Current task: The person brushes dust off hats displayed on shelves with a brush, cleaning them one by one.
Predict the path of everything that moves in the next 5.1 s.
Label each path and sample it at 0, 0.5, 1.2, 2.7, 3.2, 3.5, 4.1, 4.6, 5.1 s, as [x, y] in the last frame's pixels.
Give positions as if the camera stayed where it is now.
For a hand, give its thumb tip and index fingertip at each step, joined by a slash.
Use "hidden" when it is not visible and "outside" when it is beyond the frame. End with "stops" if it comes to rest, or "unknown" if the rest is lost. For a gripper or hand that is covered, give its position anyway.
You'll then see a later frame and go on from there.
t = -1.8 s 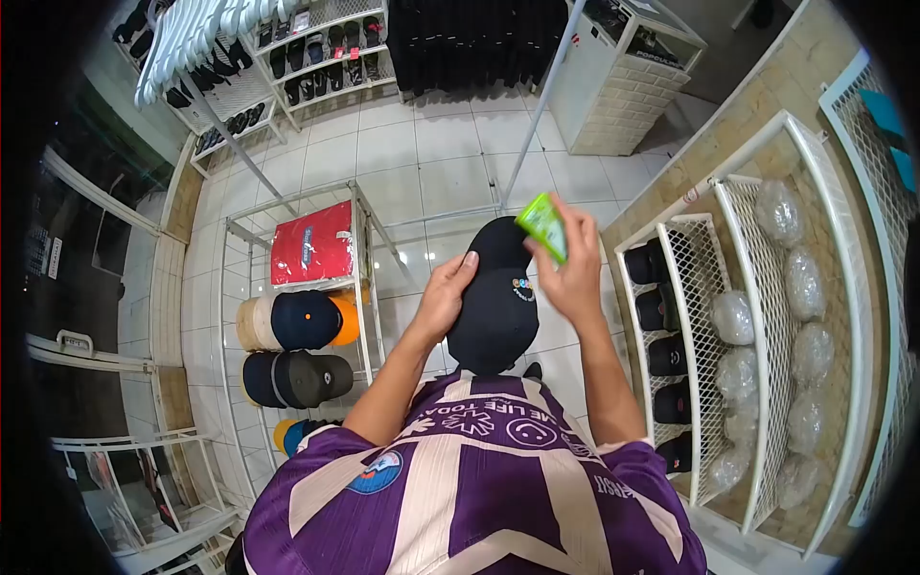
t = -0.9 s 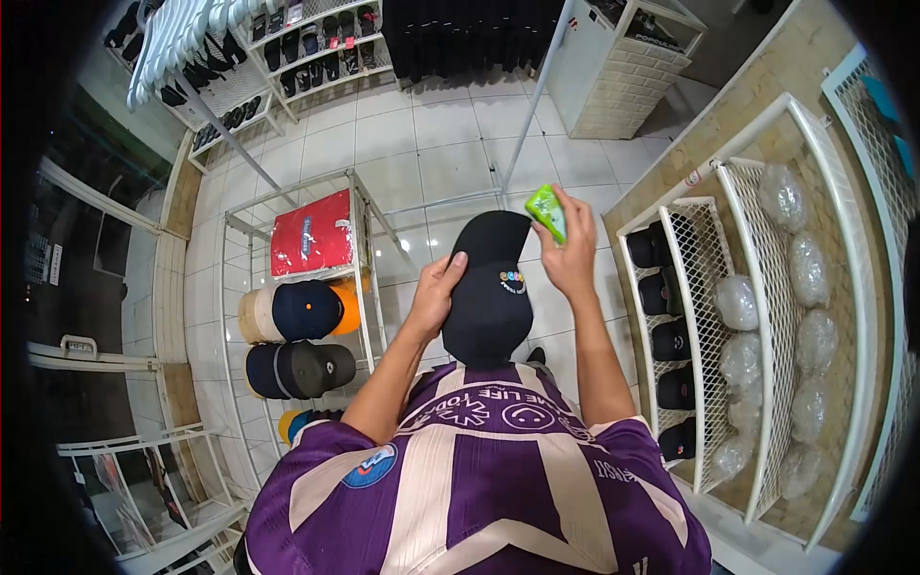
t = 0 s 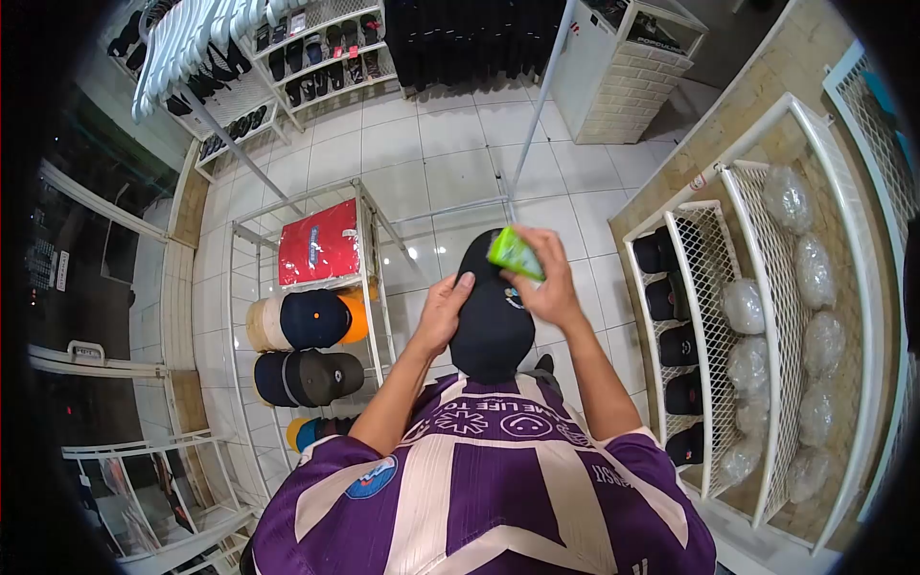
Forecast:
black cap with colorful logo: [493, 308] [486, 297] [490, 302] [505, 319] [510, 316] [514, 319] [513, 332] [504, 299] [509, 314]
green cleaning brush: [515, 254] [526, 253] [528, 249] [500, 266] [492, 264] [494, 265] [483, 283] [542, 244] [509, 260]
left hand: [467, 275]/[485, 275] [444, 265]/[468, 261] [451, 270]/[475, 265] [475, 317]/[476, 302] [487, 315]/[486, 309] [487, 320]/[489, 312] [484, 322]/[480, 316] [482, 313]/[476, 312] [488, 323]/[486, 317]
right hand: [509, 275]/[514, 230] [515, 273]/[532, 228] [519, 260]/[538, 222] [496, 294]/[486, 242] [495, 287]/[488, 238] [493, 301]/[483, 249] [485, 310]/[472, 255] [537, 269]/[533, 217] [504, 292]/[499, 240]

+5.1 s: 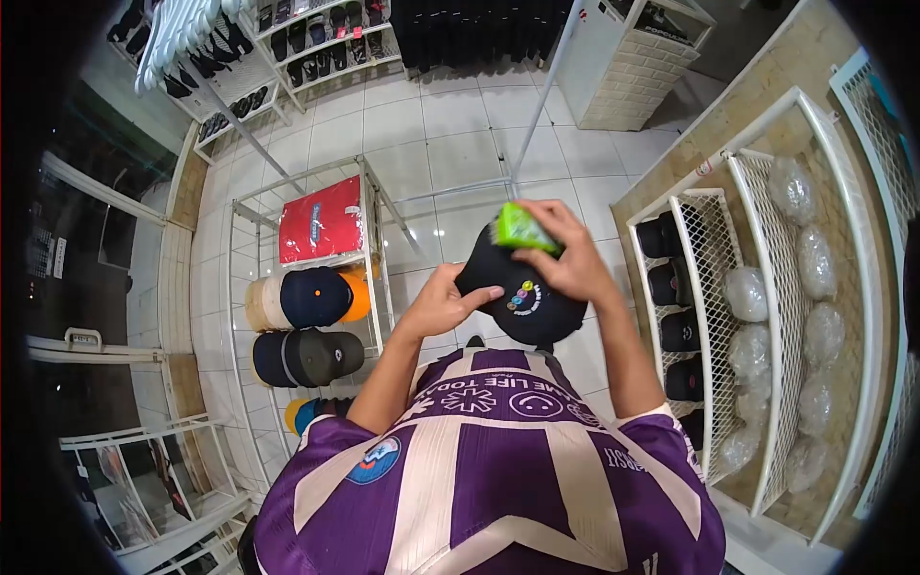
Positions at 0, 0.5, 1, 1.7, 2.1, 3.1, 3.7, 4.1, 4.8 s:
black cap with colorful logo: [522, 286] [516, 278] [519, 287] [513, 267] [531, 258] [495, 285] [474, 251] [478, 240] [482, 264]
green cleaning brush: [525, 230] [555, 220] [518, 234] [584, 209] [600, 240] [552, 236] [538, 247] [489, 288] [571, 213]
left hand: [501, 295]/[498, 289] [492, 291]/[490, 287] [494, 297]/[492, 291] [483, 286]/[482, 282] [477, 291]/[491, 266] [487, 254]/[500, 246] [446, 214]/[464, 212] [452, 211]/[476, 209] [459, 233]/[478, 226]
right hand: [518, 263]/[515, 209] [547, 242]/[550, 194] [515, 261]/[510, 206] [575, 222]/[584, 189] [603, 240]/[585, 206] [539, 252]/[554, 207] [526, 262]/[552, 218] [498, 295]/[504, 248] [559, 212]/[575, 181]

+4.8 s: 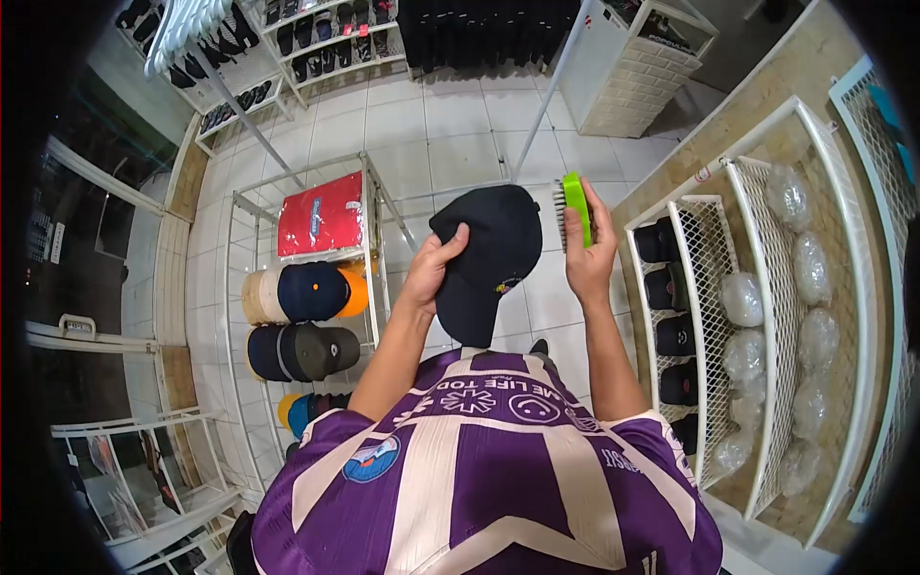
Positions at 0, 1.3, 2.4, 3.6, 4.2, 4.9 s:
black cap with colorful logo: [486, 257] [484, 261] [458, 217] [509, 265] [505, 274] [497, 268]
green cleaning brush: [574, 210] [541, 236] [523, 270] [559, 217] [547, 214] [546, 220]
left hand: [464, 226]/[483, 219] [473, 228]/[486, 223] [428, 207]/[440, 191] [495, 262]/[498, 248] [500, 282]/[503, 269] [489, 280]/[494, 260]
right hand: [563, 209]/[579, 180] [528, 245]/[554, 207] [536, 255]/[512, 252] [544, 227]/[570, 191] [535, 223]/[554, 192] [527, 226]/[543, 191]

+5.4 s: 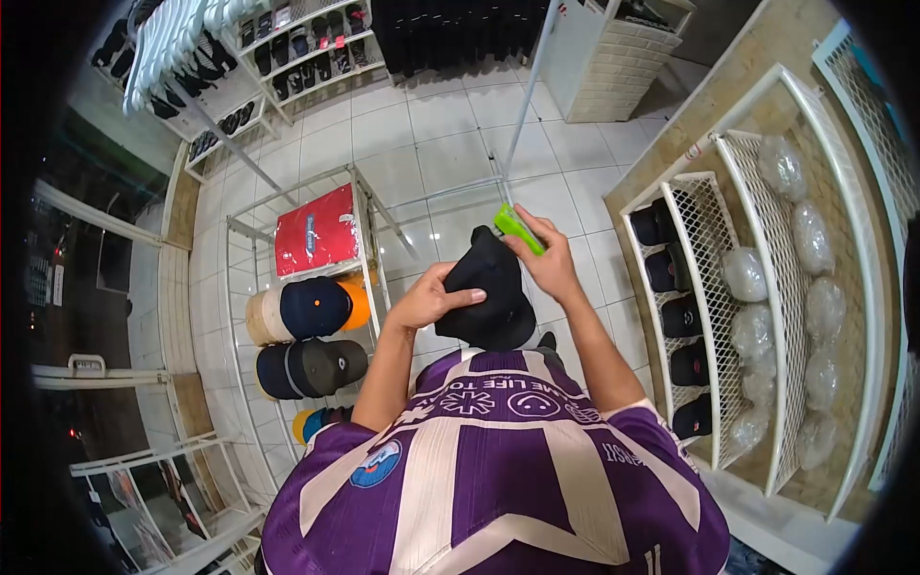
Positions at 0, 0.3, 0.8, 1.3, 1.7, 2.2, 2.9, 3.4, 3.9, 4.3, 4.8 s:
black cap with colorful logo: [487, 292] [490, 259] [499, 256] [496, 278] [545, 307] [637, 397] [679, 440] [673, 458] [673, 455] [682, 440] [683, 440]
green cleaning brush: [519, 231] [544, 257] [504, 264] [534, 222] [586, 253] [676, 377] [726, 404] [702, 477] [713, 430] [703, 452] [715, 421]
left hand: [484, 299]/[491, 280] [477, 286]/[477, 258] [493, 285]/[495, 256] [482, 305]/[488, 274] [534, 330]/[536, 296] [643, 412]/[641, 386] [679, 458]/[673, 433] [665, 475]/[666, 455] [673, 466]/[672, 449] [672, 460]/[673, 442] [675, 453]/[674, 439]
right hand: [508, 241]/[517, 207] [544, 249]/[534, 231] [493, 284]/[504, 231] [523, 233]/[540, 198] [569, 259]/[586, 221] [664, 388]/[686, 352] [713, 413]/[742, 383] [684, 483]/[710, 479] [696, 442]/[727, 415] [686, 461]/[720, 436] [700, 431]/[732, 401]

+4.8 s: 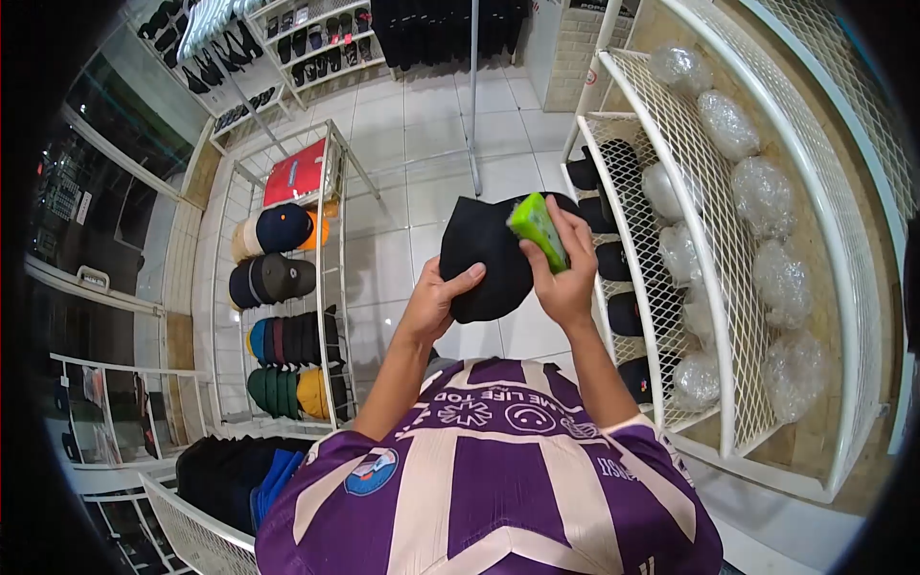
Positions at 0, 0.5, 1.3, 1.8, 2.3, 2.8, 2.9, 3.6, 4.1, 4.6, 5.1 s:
black cap with colorful logo: [496, 253] [486, 238] [511, 280] [507, 303] [505, 297] [498, 288] [502, 280] [511, 305] [503, 296] [472, 286] [484, 292]
green cleaning brush: [538, 231] [505, 286] [563, 249] [527, 239] [524, 240] [553, 229] [535, 236] [521, 240] [520, 231] [527, 295] [514, 238]
left hand: [482, 263]/[486, 254] [469, 251]/[475, 244] [480, 276]/[488, 240] [494, 280]/[507, 275] [491, 275]/[504, 270] [476, 277]/[492, 275] [481, 275]/[497, 269] [488, 268]/[493, 256] [472, 269]/[479, 250] [456, 260]/[458, 243] [462, 264]/[464, 246]
right hand: [522, 247]/[549, 200] [497, 300]/[512, 247] [553, 268]/[557, 220] [522, 261]/[526, 216] [518, 258]/[529, 209] [541, 239]/[561, 204] [522, 254]/[544, 211] [513, 259]/[519, 215] [510, 260]/[519, 209] [526, 327]/[512, 271] [504, 260]/[510, 212]

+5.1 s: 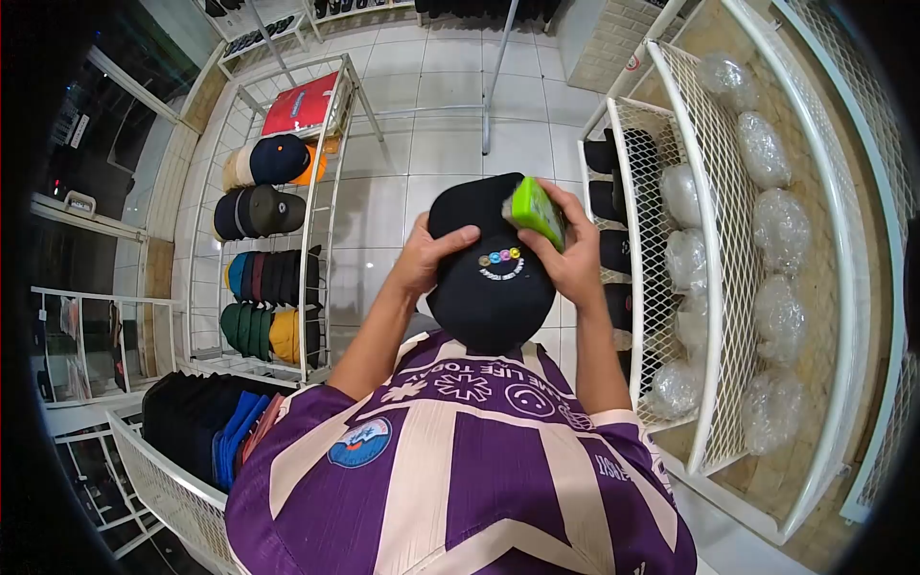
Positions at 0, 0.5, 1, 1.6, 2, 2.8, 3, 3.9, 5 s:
black cap with colorful logo: [489, 264] [488, 262] [482, 242] [402, 149] [372, 136] [364, 162] [365, 180] [363, 182] [406, 162]
green cleaning brush: [533, 213] [528, 192] [542, 205] [471, 146] [408, 138] [442, 165] [398, 133] [452, 194] [474, 190]
left hand: [472, 229]/[475, 210] [463, 227]/[471, 208] [464, 203]/[472, 187] [385, 115]/[401, 108] [371, 112]/[382, 108] [361, 122]/[388, 123] [370, 141]/[393, 141] [368, 141]/[393, 144] [374, 176]/[400, 153]
right hand: [518, 235]/[534, 183] [513, 214]/[533, 164] [528, 225]/[549, 184] [450, 158]/[480, 131] [384, 152]/[422, 121] [423, 169]/[461, 151] [379, 143]/[420, 118] [432, 193]/[467, 176] [439, 183]/[472, 181]

